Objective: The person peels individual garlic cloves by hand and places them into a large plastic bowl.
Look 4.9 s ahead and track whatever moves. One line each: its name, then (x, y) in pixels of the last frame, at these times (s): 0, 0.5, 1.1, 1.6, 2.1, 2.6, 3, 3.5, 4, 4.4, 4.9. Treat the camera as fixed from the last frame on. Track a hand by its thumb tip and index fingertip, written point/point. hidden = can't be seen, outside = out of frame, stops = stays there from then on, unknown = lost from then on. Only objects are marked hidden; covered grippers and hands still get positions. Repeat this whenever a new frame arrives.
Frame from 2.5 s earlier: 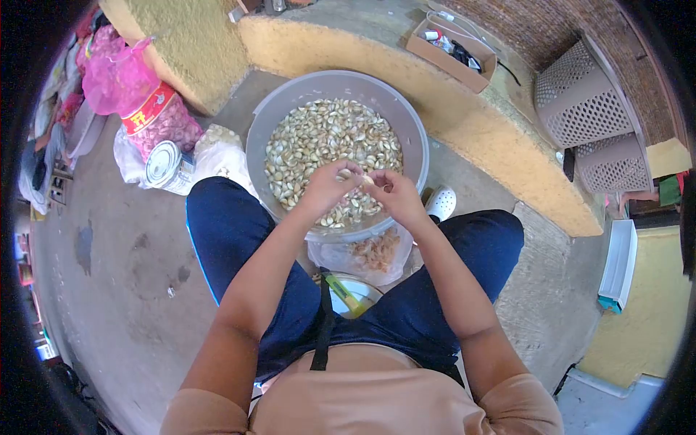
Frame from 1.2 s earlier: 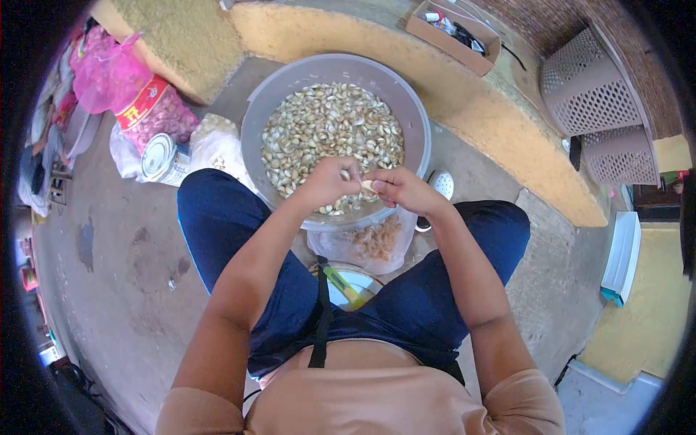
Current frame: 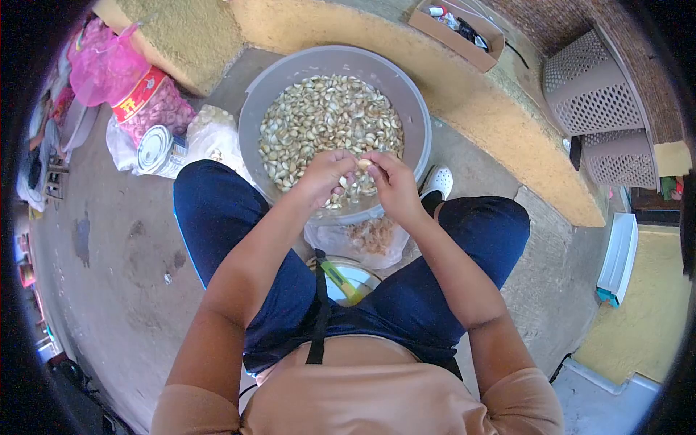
handful of garlic cloves: (344, 181) (346, 178) (345, 178) (344, 177) (338, 173) (347, 160) (343, 175) (347, 179) (355, 168) stops
left hand: (355, 165)/(357, 166) (359, 161)/(362, 162) (361, 159)/(360, 158) (361, 159)/(362, 162) (357, 152)/(358, 157) (364, 164)/(363, 158) (359, 160)/(358, 162) (362, 158)/(364, 162) (375, 170)/(370, 166) (371, 170)/(366, 169) (365, 167)/(360, 166)
right hand: (370, 168)/(365, 159) (374, 157)/(361, 154) (378, 154)/(366, 150) (372, 157)/(366, 157) (377, 156)/(365, 159) (370, 171)/(374, 160) (374, 167)/(370, 168) (373, 173)/(370, 161) (380, 175)/(376, 160) (376, 177)/(378, 164) (373, 175)/(371, 173)

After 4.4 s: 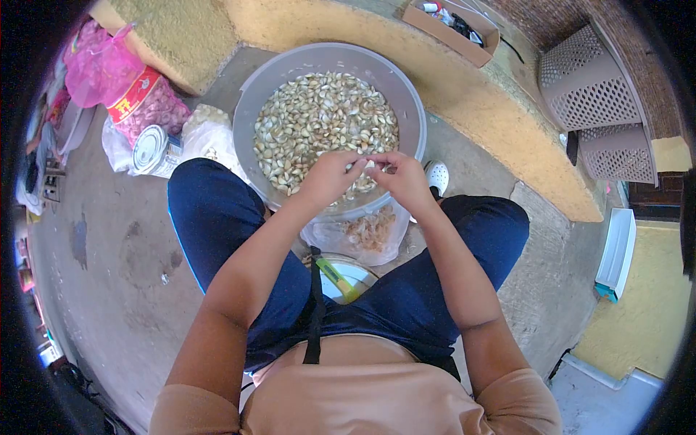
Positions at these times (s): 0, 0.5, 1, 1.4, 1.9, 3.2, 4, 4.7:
garlic clove: (369, 164) (369, 167) (397, 145) (423, 134) (404, 140) hidden hidden hidden
handful of garlic cloves: (348, 164) (347, 165) (347, 166) hidden hidden hidden (352, 189) (342, 177)
left hand: (365, 165)/(360, 164) (358, 163)/(353, 162) (360, 165)/(357, 167) (375, 219)/(374, 217) (376, 236)/(378, 225) (366, 201)/(366, 194) (363, 175)/(363, 175) (350, 160)/(355, 162)
right hand: (370, 172)/(372, 159) (367, 170)/(365, 169) (400, 148)/(396, 141) (425, 136)/(426, 129) (406, 141)/(405, 137) (338, 147)/(337, 140) (381, 185)/(383, 179) (380, 225)/(383, 221)

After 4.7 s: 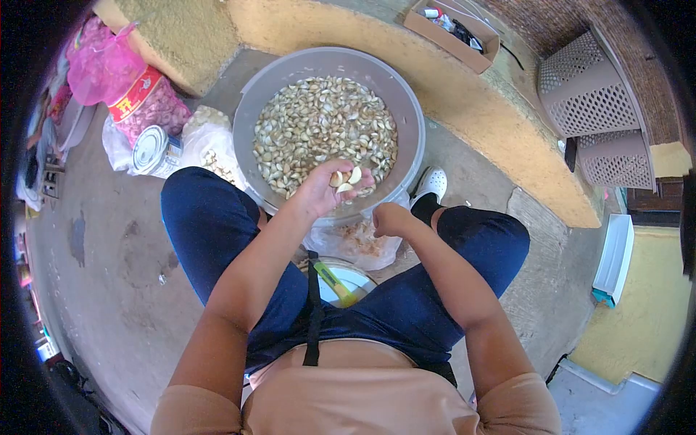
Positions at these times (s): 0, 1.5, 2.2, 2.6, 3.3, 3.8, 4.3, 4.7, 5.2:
garlic clove: (356, 175) (366, 172) (369, 176) (365, 169) (365, 165) (366, 167) (346, 145) (271, 123) hidden
left hand: (349, 165)/(354, 167) (364, 181)/(358, 178) (365, 184)/(359, 181) (365, 178)/(357, 176) (364, 175)/(358, 171) (363, 175)/(361, 171) (343, 153)/(342, 151) (270, 131)/(263, 127) (198, 143)/(191, 146)
right hand: (378, 229)/(381, 226) (374, 172)/(378, 167) (372, 172)/(371, 173) (374, 172)/(376, 163) (373, 172)/(377, 171) (375, 168)/(372, 164) (380, 226)/(381, 220) (372, 224)/(378, 219) (366, 214)/(371, 209)

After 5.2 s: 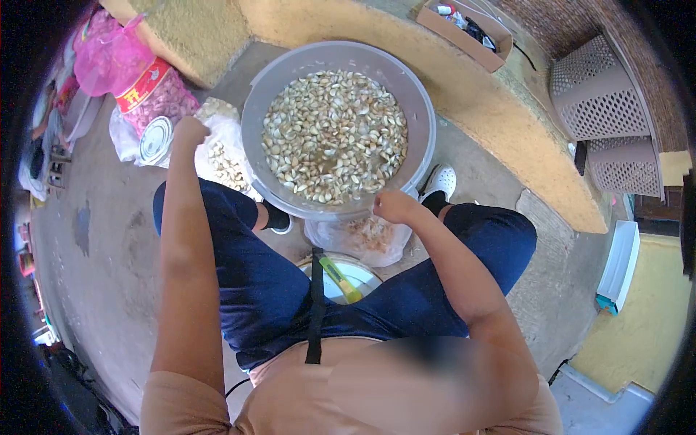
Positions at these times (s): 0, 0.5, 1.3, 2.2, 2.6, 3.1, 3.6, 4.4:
garlic clove: hidden (383, 175) (367, 159) (371, 166) (368, 169) (370, 167) (375, 171) (380, 164)
handful of garlic cloves: (345, 182) (345, 190) (342, 165) (344, 164) (342, 163) (344, 162) (350, 170) (345, 164)
left hand: (206, 135)/(199, 137) (365, 175)/(364, 185) (359, 171)/(353, 167) (362, 169)/(358, 168) (362, 171)/(361, 168) (365, 168)/(366, 168) (367, 177)/(366, 173) (365, 173)/(372, 164)
right hand: (374, 210)/(379, 205) (394, 166)/(391, 149) (373, 162)/(370, 154) (377, 171)/(371, 162) (377, 177)/(374, 161) (373, 176)/(364, 159) (380, 172)/(375, 163) (391, 166)/(390, 159)

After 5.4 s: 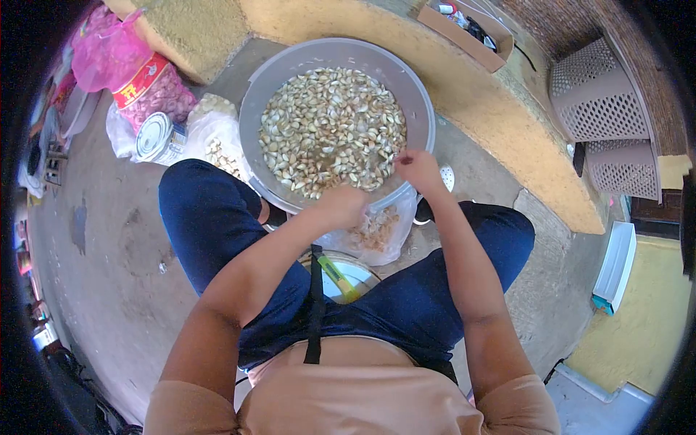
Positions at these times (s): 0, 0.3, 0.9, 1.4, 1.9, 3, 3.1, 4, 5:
garlic clove: hidden hidden hidden (359, 197) (361, 190) (367, 153) (364, 154) (374, 157) (373, 158)
handful of garlic cloves: hidden hidden hidden (368, 193) hidden (351, 172) (349, 170) (355, 158) (346, 149)
left hand: (360, 217)/(358, 210) (362, 224)/(362, 220) (380, 222)/(391, 212) (376, 165)/(384, 193) (373, 154)/(383, 173) (366, 152)/(369, 150) (363, 149)/(368, 151) (364, 159)/(364, 152) (362, 156)/(361, 156)
right hand: (397, 164)/(400, 163) (373, 175)/(377, 176) (283, 136)/(286, 136) (380, 186)/(371, 166) (373, 186)/(371, 173) (388, 147)/(379, 141) (387, 149)/(377, 143) (374, 162)/(376, 153) (377, 159)/(373, 149)

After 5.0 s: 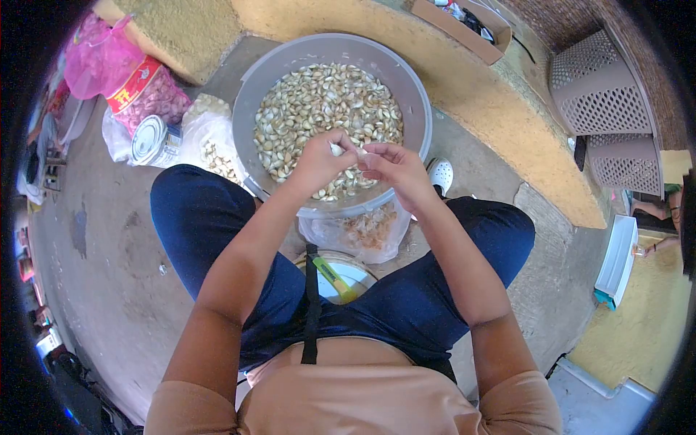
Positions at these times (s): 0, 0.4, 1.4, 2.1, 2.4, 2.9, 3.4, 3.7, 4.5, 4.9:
garlic clove: (364, 157) (375, 148) (370, 149) (369, 157) (369, 151) (370, 148) (366, 149) (369, 151) (370, 150) (373, 147)

